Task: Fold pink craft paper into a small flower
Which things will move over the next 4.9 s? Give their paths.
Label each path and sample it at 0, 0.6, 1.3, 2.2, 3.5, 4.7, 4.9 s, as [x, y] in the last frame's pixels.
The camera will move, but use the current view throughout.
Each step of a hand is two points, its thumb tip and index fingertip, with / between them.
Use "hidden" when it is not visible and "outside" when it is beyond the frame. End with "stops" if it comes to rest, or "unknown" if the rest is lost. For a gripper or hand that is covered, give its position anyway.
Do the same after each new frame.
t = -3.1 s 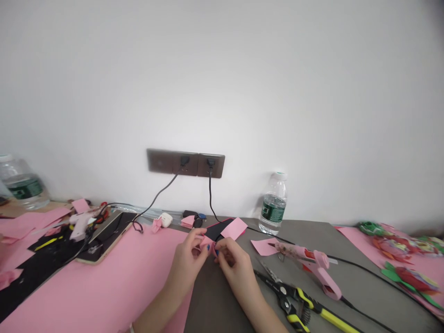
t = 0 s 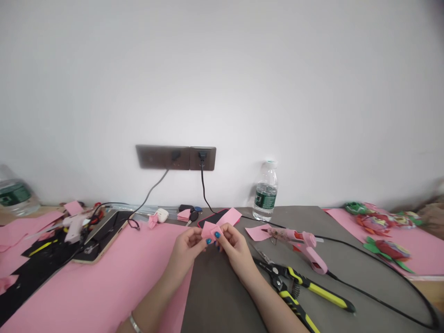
small folded pink paper: [211, 232] [210, 234] [214, 237] [208, 243] [204, 238] stops
left hand: [213, 239]/[209, 236] [210, 234]/[206, 243] [209, 235]/[207, 244] [214, 239]/[201, 250] [206, 229]/[209, 238] [209, 235]/[209, 244] [211, 238]/[210, 245]
right hand: [217, 231]/[218, 239] [213, 235]/[214, 246] [212, 237]/[216, 245] [214, 234]/[219, 253] [209, 242]/[208, 240] [216, 238]/[215, 244] [217, 237]/[215, 242]

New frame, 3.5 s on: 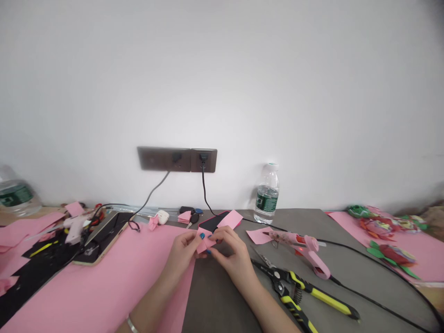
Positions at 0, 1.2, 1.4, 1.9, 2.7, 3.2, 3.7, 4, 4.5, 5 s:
small folded pink paper: [205, 240] [206, 243] [207, 243] [204, 240] [204, 240] [212, 233] [210, 236] [215, 241] stops
left hand: [207, 232]/[210, 241] [209, 238]/[210, 247] [212, 241]/[211, 248] [211, 241]/[210, 241] [210, 240]/[204, 230] [204, 239]/[206, 241] [203, 234]/[202, 238] [207, 238]/[203, 240] [211, 239]/[208, 243] [210, 237]/[203, 248]
right hand: [210, 245]/[209, 243] [217, 240]/[216, 247] [218, 240]/[216, 245] [214, 239]/[215, 241] [214, 238]/[214, 243] [219, 234]/[220, 239] [215, 237]/[219, 241] [212, 240]/[213, 243] [213, 239]/[210, 242] [215, 236]/[213, 239]

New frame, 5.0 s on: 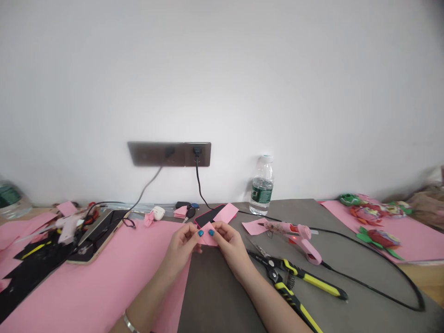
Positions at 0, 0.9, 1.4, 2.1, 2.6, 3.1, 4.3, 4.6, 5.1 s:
left hand: [205, 231]/[198, 242] [203, 229]/[205, 236] [204, 230]/[207, 237] [205, 229]/[207, 237] [211, 236]/[210, 240] [212, 238]/[210, 238] [210, 238]/[211, 240] [200, 224]/[208, 232] [202, 227]/[203, 224]
right hand: [210, 230]/[209, 232] [206, 239]/[204, 240] [206, 239]/[205, 241] [211, 235]/[207, 239] [213, 232]/[211, 237] [211, 231]/[213, 230] [211, 230]/[212, 235] [216, 232]/[211, 238] [211, 232]/[208, 226]

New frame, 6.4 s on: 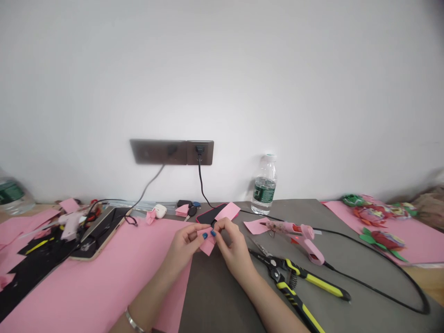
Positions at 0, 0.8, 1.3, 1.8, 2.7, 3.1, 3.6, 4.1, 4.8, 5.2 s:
small folded pink paper: [207, 240] [202, 241] [209, 232] [209, 229] [209, 228] [207, 229] [211, 234] [214, 231] stops
left hand: [209, 232]/[212, 226] [207, 232]/[208, 232] [206, 230]/[203, 222] [211, 240]/[209, 226] [200, 227]/[201, 230] [201, 227]/[200, 229] [204, 229]/[202, 232] stops
right hand: [216, 230]/[216, 237] [209, 231]/[212, 240] [217, 224]/[219, 232] [215, 227]/[217, 230] [215, 227]/[219, 232] [211, 231]/[215, 232] [207, 235]/[211, 233] [214, 228]/[212, 229] stops

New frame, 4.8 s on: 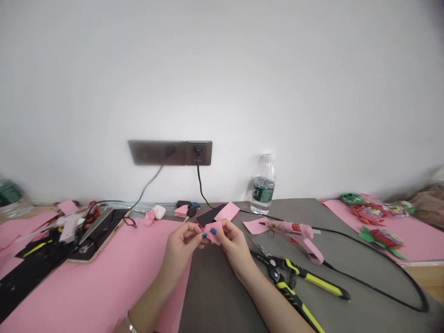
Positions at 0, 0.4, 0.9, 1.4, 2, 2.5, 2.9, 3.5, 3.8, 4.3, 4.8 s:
small folded pink paper: [213, 232] [213, 232] [213, 232] [213, 234] [208, 233] [207, 245] [203, 239] [199, 240] stops
left hand: [205, 233]/[202, 236] [204, 232]/[201, 236] [205, 233]/[202, 236] [209, 235]/[205, 229] [208, 232]/[200, 240] [211, 238]/[210, 245] [209, 232]/[204, 241] [204, 231]/[204, 243] [204, 232]/[204, 247] [204, 231]/[204, 249] [205, 233]/[206, 245]
right hand: [213, 228]/[211, 230] [213, 228]/[212, 230] [212, 228]/[211, 231] [210, 231]/[211, 234] [212, 229]/[215, 236] [210, 233]/[207, 236] [218, 227]/[212, 223] [205, 242]/[203, 242] [206, 246]/[202, 245] [204, 243]/[202, 245] [206, 240]/[204, 244]

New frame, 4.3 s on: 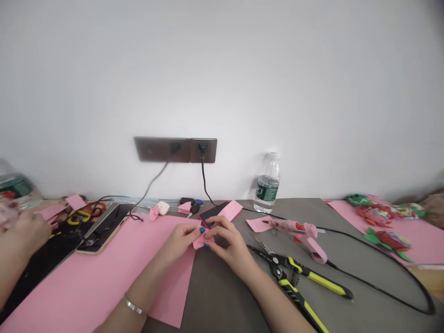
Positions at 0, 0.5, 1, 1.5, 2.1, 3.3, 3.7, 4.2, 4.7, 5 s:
small folded pink paper: [202, 238] [202, 239] [206, 230] [209, 233] [209, 228] [208, 226] [211, 228] [210, 227] stops
left hand: [207, 227]/[207, 244] [209, 229]/[209, 241] [208, 225]/[212, 233] [213, 230]/[218, 232] [212, 228]/[214, 233] [207, 223]/[214, 230] [211, 225]/[218, 235] [209, 225]/[216, 234] [210, 224]/[210, 233] [206, 221]/[207, 229]
right hand: [207, 239]/[206, 240] [209, 236]/[207, 240] [214, 230]/[214, 234] [215, 231]/[216, 233] [210, 232]/[212, 232] [218, 223]/[216, 232] [218, 223]/[217, 234] [217, 223]/[217, 237] [216, 225]/[216, 239] [214, 227]/[211, 233]

